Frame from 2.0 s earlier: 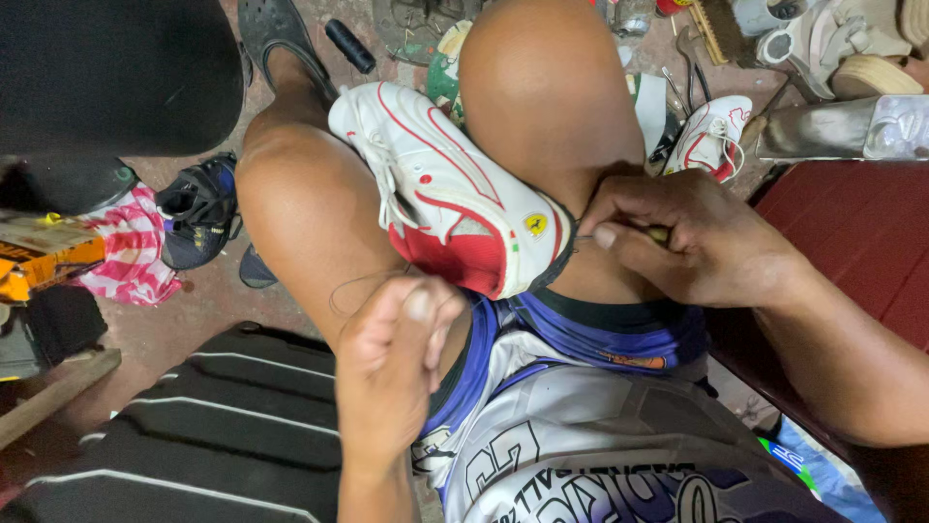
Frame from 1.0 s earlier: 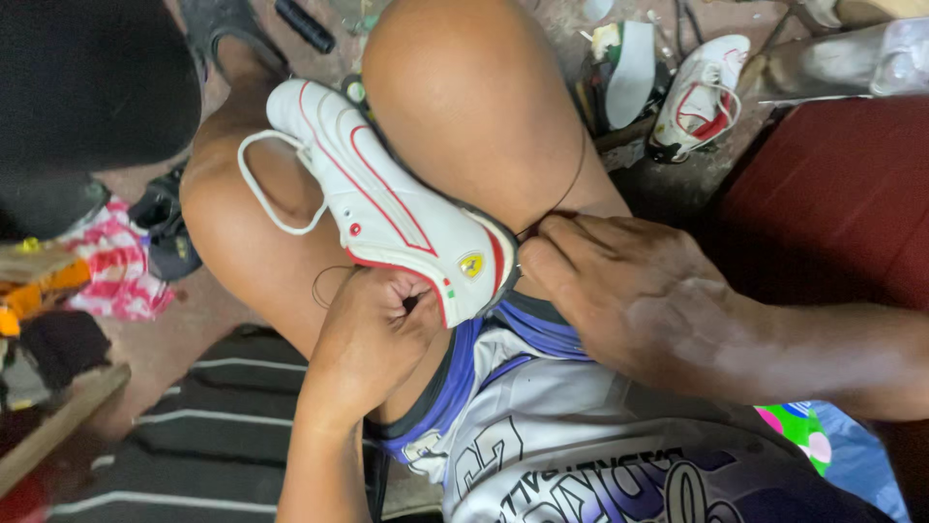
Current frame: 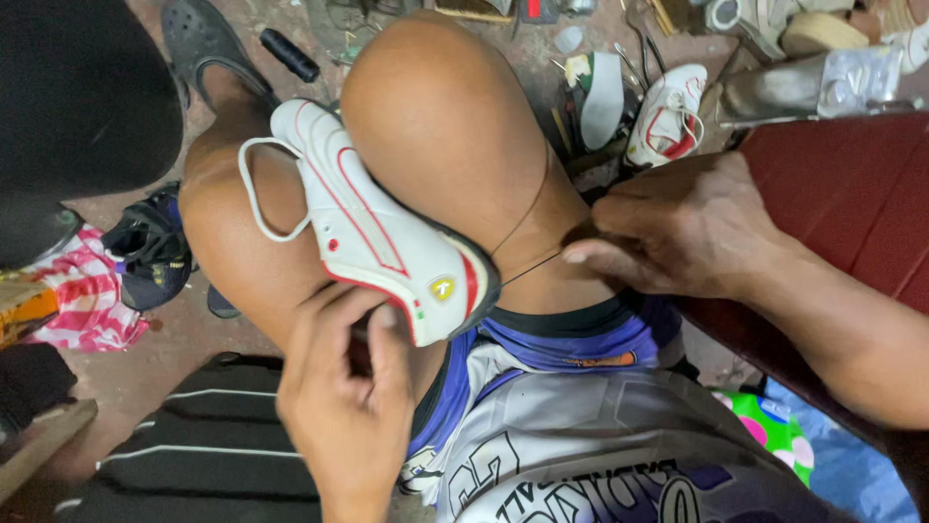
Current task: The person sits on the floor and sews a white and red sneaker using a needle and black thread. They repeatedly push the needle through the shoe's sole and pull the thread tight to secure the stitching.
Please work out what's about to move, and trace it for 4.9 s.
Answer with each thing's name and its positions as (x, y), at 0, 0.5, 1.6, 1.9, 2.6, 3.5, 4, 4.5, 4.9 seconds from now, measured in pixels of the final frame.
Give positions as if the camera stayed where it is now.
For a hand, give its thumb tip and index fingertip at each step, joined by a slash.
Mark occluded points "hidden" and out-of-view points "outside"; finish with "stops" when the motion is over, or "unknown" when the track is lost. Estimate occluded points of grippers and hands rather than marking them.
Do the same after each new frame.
white and red sneaker: (389, 232) (391, 210) (391, 210) (391, 210) (391, 210) (407, 208) (411, 220) (411, 241) (408, 237)
sewing awl needle: (581, 247) (554, 309) (506, 307) (515, 304) (533, 297) (545, 273) (558, 271) (588, 278) (558, 272)
black thread strand: (525, 270) (538, 211) (523, 176) (551, 193) (549, 186) (357, 307) (299, 321) (320, 323) (312, 316)
left hand: (388, 316)/(380, 298) (495, 311)/(493, 298) (530, 328)/(462, 212) (536, 334)/(444, 216) (483, 310)/(452, 264) (294, 338)/(293, 373) (425, 299)/(428, 271) (451, 299)/(458, 291) (425, 291)/(396, 336)
right hand: (570, 255)/(644, 240) (556, 363)/(573, 292) (491, 324)/(513, 305) (631, 113)/(628, 113) (550, 290)/(511, 246) (479, 327)/(477, 237) (495, 327)/(496, 237) (553, 341)/(528, 195) (526, 319)/(541, 265)

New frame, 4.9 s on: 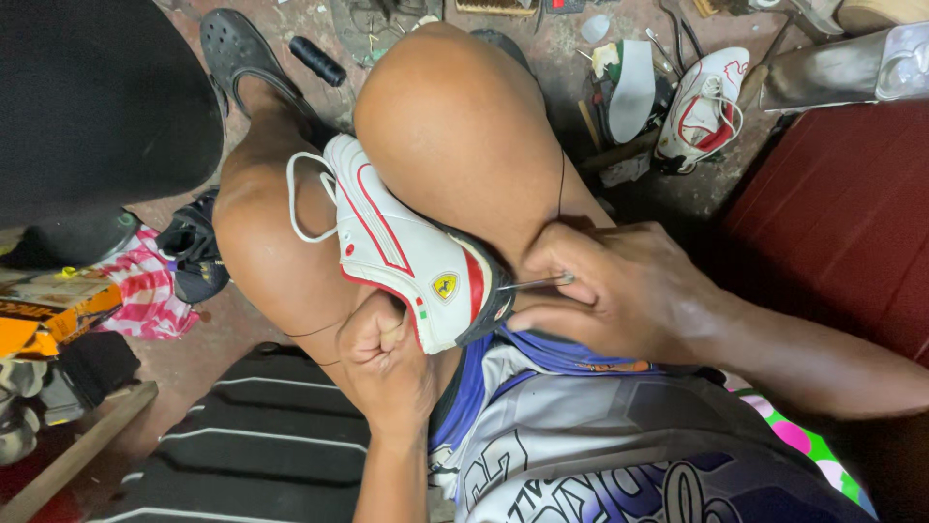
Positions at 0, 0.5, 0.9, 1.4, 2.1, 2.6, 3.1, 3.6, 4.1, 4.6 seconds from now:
white and red sneaker: (406, 250) (406, 249) (413, 260) (375, 235) (390, 257) (396, 247) (381, 270) (376, 261) (380, 230) (369, 220)
sewing awl needle: (560, 279) (575, 235) (552, 238) (598, 227) (651, 213) (584, 277) (461, 355) (475, 348) (528, 288) (518, 293)
black thread strand: (312, 333) (520, 179) (523, 168) (570, 274) (476, 206) stops
left hand: (428, 300)/(401, 344) (452, 314)/(469, 300) (449, 325)/(462, 312) (405, 362)/(391, 282) (387, 433)/(377, 298) (388, 403)/(370, 265) (393, 341)/(383, 244) (416, 331)/(401, 255) (520, 319)/(487, 285) (514, 312)/(489, 285)
right hand: (528, 327)/(543, 272) (559, 257)/(573, 292) (522, 262)/(543, 286) (643, 200)/(631, 218) (647, 231)/(627, 211) (590, 285)/(558, 269) (519, 358)/(464, 348) (539, 345)/(482, 344) (581, 292)/(536, 275) (555, 295)/(524, 281)

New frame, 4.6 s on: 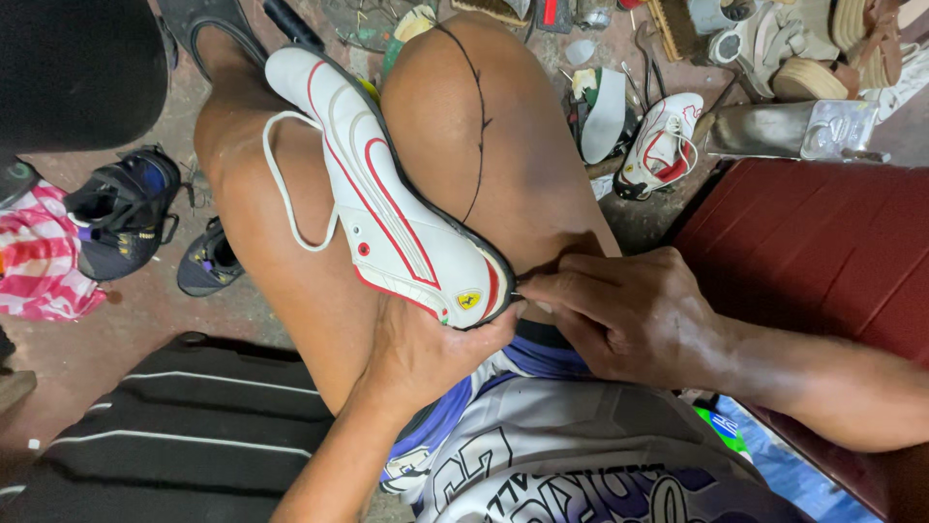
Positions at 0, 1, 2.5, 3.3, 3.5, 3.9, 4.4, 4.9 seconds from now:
white and red sneaker: (392, 203) (392, 210) (401, 227) (399, 225) (397, 226) (393, 229) stops
sewing awl needle: (523, 296) (523, 302) (538, 291) (531, 287) (541, 280) (591, 243) (573, 299) (612, 247)
black thread strand: (480, 160) (480, 160) (441, 151) (432, 149) (431, 150) (541, 262) (554, 306) (425, 350)
left hand: (514, 315)/(492, 286) (496, 330)/(461, 300) (449, 307)/(469, 302) (445, 309)/(464, 301) (438, 308)/(449, 310) (437, 307)/(435, 324) (563, 321)/(555, 294) (397, 354)/(377, 308)
right hand: (557, 302)/(531, 284) (534, 302)/(542, 288) (566, 291)/(543, 282) (526, 310)/(555, 283) (530, 299)/(580, 280) (582, 254)/(644, 248) (573, 308)/(617, 282) (570, 242)/(536, 190)

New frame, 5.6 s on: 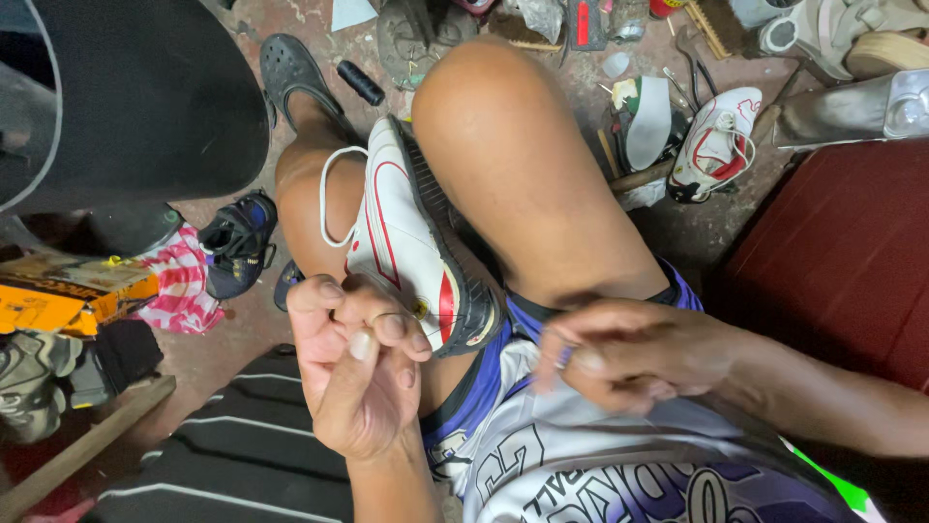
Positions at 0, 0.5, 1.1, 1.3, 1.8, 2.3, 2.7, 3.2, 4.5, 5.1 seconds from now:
white and red sneaker: (414, 244) (414, 244) (414, 244) (414, 244) (436, 232) (440, 231) (441, 231) (443, 238) (440, 261) (435, 252)
sewing awl needle: (566, 356) (586, 280) (582, 279) (580, 278) (577, 277) (572, 267) (577, 269) (576, 273) (573, 231) (588, 207)
black thread strand: (389, 320) (530, 322) (552, 190) (559, 187) (562, 187) (566, 177) (390, 332) (366, 322) (520, 171) (546, 137)
left hand: (362, 339)/(337, 292) (562, 327)/(519, 216) (575, 307)/(495, 190) (578, 299)/(500, 179) (454, 306)/(455, 292) (454, 314)/(421, 361) (322, 352)/(316, 359) (493, 305)/(498, 292) (491, 317)/(498, 304) (463, 327)/(464, 295)
right hand: (581, 363)/(553, 392) (556, 316)/(540, 282) (676, 153)/(669, 151) (600, 273)/(573, 238) (532, 351)/(526, 246) (509, 328)/(507, 256) (518, 331)/(516, 253) (519, 336)/(517, 258) (551, 247)/(568, 274) (575, 222)/(581, 261)

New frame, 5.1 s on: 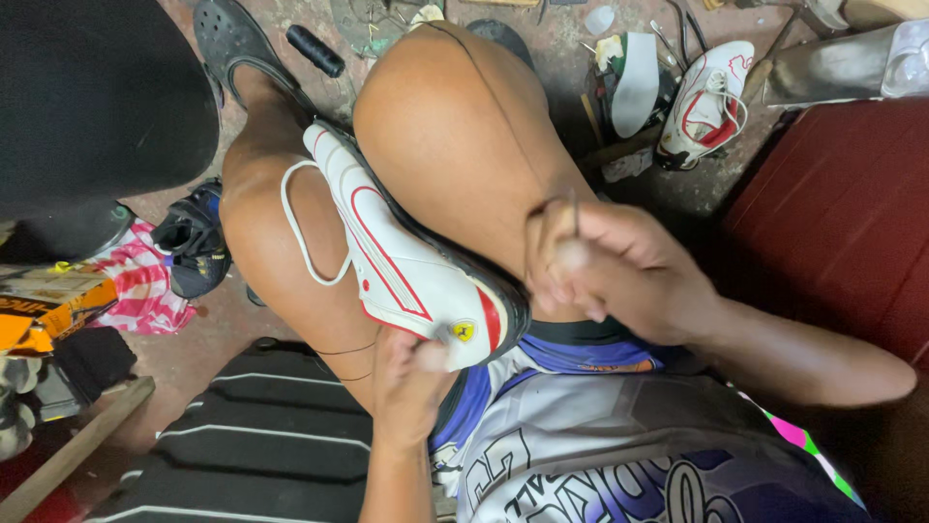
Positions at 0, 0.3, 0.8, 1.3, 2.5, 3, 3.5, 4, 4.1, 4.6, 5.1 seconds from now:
sewing awl needle: (576, 228) (677, 176) (519, 320) (522, 305) hidden (618, 249) (618, 254) (543, 301) hidden hidden hidden
black thread strand: (523, 160) (551, 217) (551, 217) (551, 217) (551, 217) (337, 394) (374, 427) (559, 210) (562, 207) (554, 212) (533, 220)
left hand: (444, 344)/(444, 307) (461, 335)/(450, 308) (449, 337)/(438, 302) (520, 365)/(483, 329) (533, 366)/(495, 335) (375, 396)/(336, 370) (354, 406)/(389, 406) (467, 332)/(480, 329) (465, 334)/(480, 320) (469, 330)/(477, 323) (469, 323)/(475, 318)
right hand: (561, 249)/(569, 288) (681, 169)/(644, 160) (555, 327)/(516, 314) (578, 324)/(527, 294) (553, 305)/(559, 295) (596, 270)/(585, 264) (593, 278)/(572, 276) (587, 302)/(556, 292) (589, 297)/(547, 293) (603, 325)/(549, 297) (584, 332)/(532, 296)

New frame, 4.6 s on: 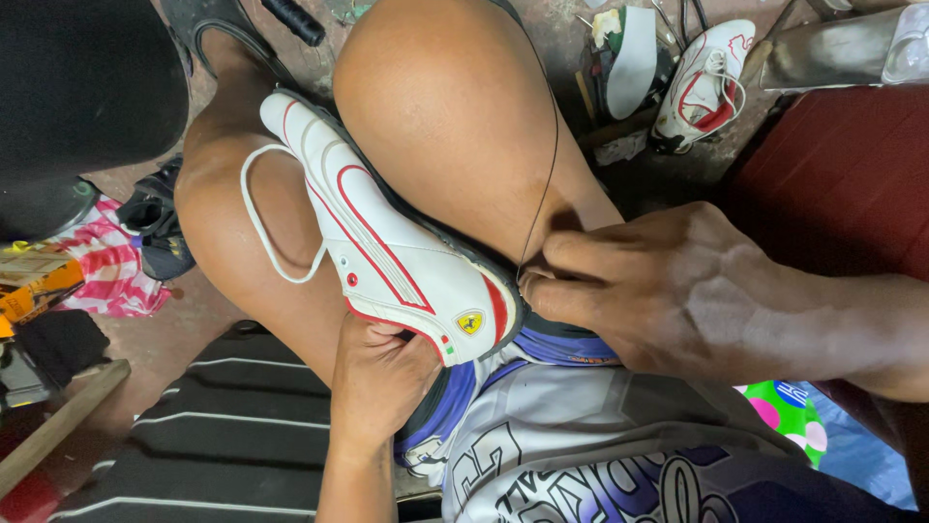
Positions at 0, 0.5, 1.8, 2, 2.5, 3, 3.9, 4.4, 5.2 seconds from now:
white and red sneaker: (392, 243) (378, 240) (383, 235) (383, 235) (383, 235) (383, 235) (379, 259) (391, 244) (394, 242)
sewing awl needle: hidden hidden (601, 276) (613, 276) (646, 278) (622, 284) (580, 296) (565, 288) (574, 277)
black thread strand: (544, 196) (523, 204) (541, 281) (551, 282) (565, 207) (552, 241) (544, 305) (571, 194) (322, 368)
left hand: (451, 321)/(460, 314) (451, 314)/(458, 309) (541, 370)/(492, 344) (530, 327)/(529, 311) (482, 348)/(488, 289) (563, 359)/(472, 249) (374, 353)/(379, 336) (441, 320)/(422, 345) (436, 337)/(430, 308)
right hand: (593, 319)/(537, 289) (573, 325)/(519, 287) (574, 310)/(645, 259) (574, 331)/(624, 273) (599, 332)/(606, 321) (620, 165)/(620, 152) (559, 351)/(518, 264) (504, 355)/(489, 264) (513, 344)/(499, 253)

